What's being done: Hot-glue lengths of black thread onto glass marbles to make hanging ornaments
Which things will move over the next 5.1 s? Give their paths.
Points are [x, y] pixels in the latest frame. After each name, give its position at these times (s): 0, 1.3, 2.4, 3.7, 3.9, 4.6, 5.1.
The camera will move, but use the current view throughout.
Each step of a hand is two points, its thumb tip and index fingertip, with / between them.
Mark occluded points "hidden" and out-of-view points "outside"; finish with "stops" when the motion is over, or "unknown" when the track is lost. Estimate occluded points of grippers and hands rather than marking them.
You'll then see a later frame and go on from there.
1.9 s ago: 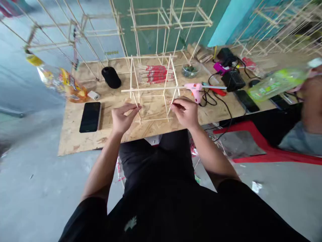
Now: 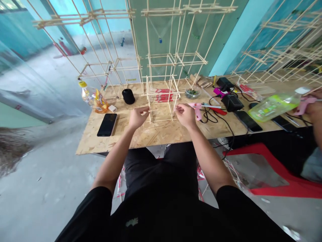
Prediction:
black thread spool: [128, 96] [126, 158] [133, 142] [124, 135] [121, 134] [123, 128] [125, 129]
left hand: [148, 111]/[149, 109] [115, 165]/[132, 136] [119, 141]/[125, 140] [115, 137]/[115, 134] [111, 135]/[113, 133] [129, 127]/[120, 122] [119, 129]/[116, 120]
right hand: [175, 110]/[175, 108] [153, 159]/[137, 137] [210, 203]/[205, 208] unknown

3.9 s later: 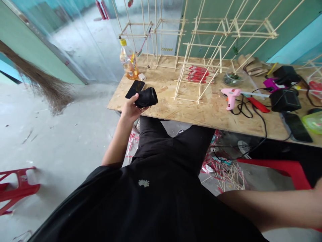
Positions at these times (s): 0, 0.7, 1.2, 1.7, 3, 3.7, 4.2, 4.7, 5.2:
black thread spool: [146, 98] [148, 95] [150, 97] [151, 97] [154, 98] [142, 88] [151, 93] [154, 94] [154, 94]
left hand: [139, 95]/[139, 95] [154, 95]/[147, 88] [145, 94]/[144, 85] [151, 103]/[150, 86] [156, 92]/[156, 91] [134, 76]/[148, 82] [157, 96]/[151, 86] [184, 96]/[186, 74] [164, 101]/[157, 111]

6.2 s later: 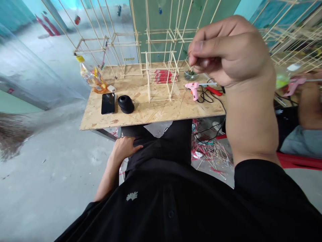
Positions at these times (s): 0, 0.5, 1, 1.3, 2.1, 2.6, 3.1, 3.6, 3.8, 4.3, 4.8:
length of black thread: [182, 102] [172, 84] [174, 88] [176, 92] [175, 107] [163, 118] [163, 121] [162, 123] hidden hidden hidden
left hand: [141, 144]/[135, 142] [162, 110]/[167, 96] [158, 102]/[171, 105] [166, 111]/[172, 112] [157, 112]/[155, 116] [164, 118]/[163, 122] [161, 122]/[160, 124] [162, 120]/[162, 121] [155, 110]/[154, 111] [149, 104]/[148, 106] [156, 116]/[155, 119]
right hand: [183, 45]/[189, 61] [169, 54]/[179, 66] [173, 54]/[181, 66] [176, 55]/[183, 65] [192, 95]/[193, 99] [160, 120]/[162, 121] [165, 120]/[165, 123] [162, 126]/[162, 129] [160, 128]/[160, 130] [159, 137]/[159, 139] [219, 95]/[217, 92]

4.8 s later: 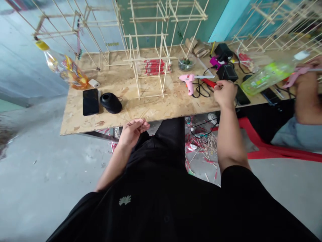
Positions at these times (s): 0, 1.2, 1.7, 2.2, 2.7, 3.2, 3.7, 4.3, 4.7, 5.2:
red utility knife: [210, 83] [172, 129] [161, 132] [161, 133] [162, 133] [162, 133] [163, 133] [163, 133] [233, 100] [207, 89]
left hand: [144, 119]/[144, 121] [148, 129]/[148, 130] [149, 133]/[148, 133] [147, 131]/[146, 132] [147, 131]/[147, 134] [147, 131]/[147, 132] [147, 132]/[147, 135] [146, 133]/[145, 137] [148, 132]/[147, 137] [156, 139]/[156, 142]
right hand: [216, 88]/[214, 85] [176, 131]/[170, 126] [167, 134]/[160, 130] [166, 135]/[159, 131] [165, 135]/[159, 132] [165, 135]/[159, 132] [166, 135]/[160, 131] [166, 134]/[161, 132] [223, 114]/[220, 105] [212, 93]/[211, 89]

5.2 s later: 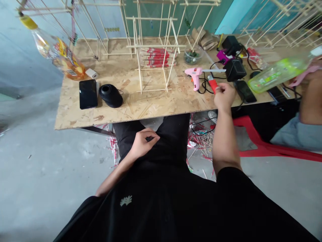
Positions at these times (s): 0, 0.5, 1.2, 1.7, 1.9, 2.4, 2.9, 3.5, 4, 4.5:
small wooden stick frame: [154, 56] [154, 56] [152, 42] [147, 37] stops
left hand: [159, 136]/[159, 140] [159, 138]/[160, 141] [156, 137]/[157, 141] [155, 137]/[155, 141] [154, 137]/[155, 141] [154, 134]/[154, 137] [152, 131]/[152, 133] [151, 132]/[151, 137] [156, 136]/[155, 138] [156, 138]/[155, 140]

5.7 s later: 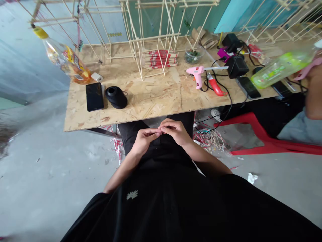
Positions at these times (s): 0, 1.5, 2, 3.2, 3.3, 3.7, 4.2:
length of black thread: hidden [150, 114] [153, 108] [163, 112] [162, 112] [161, 112] [166, 117]
left hand: [161, 134]/[161, 131] [150, 115]/[150, 115] [147, 115]/[146, 115] [164, 124]/[163, 121] [164, 124]/[163, 121] [165, 124]/[163, 124] [153, 125]/[152, 127]
right hand: [160, 129]/[159, 129] [148, 118]/[151, 118] [159, 105]/[161, 106] [162, 101]/[164, 102] [162, 101]/[164, 103] [160, 103]/[162, 104] [179, 107]/[180, 109]

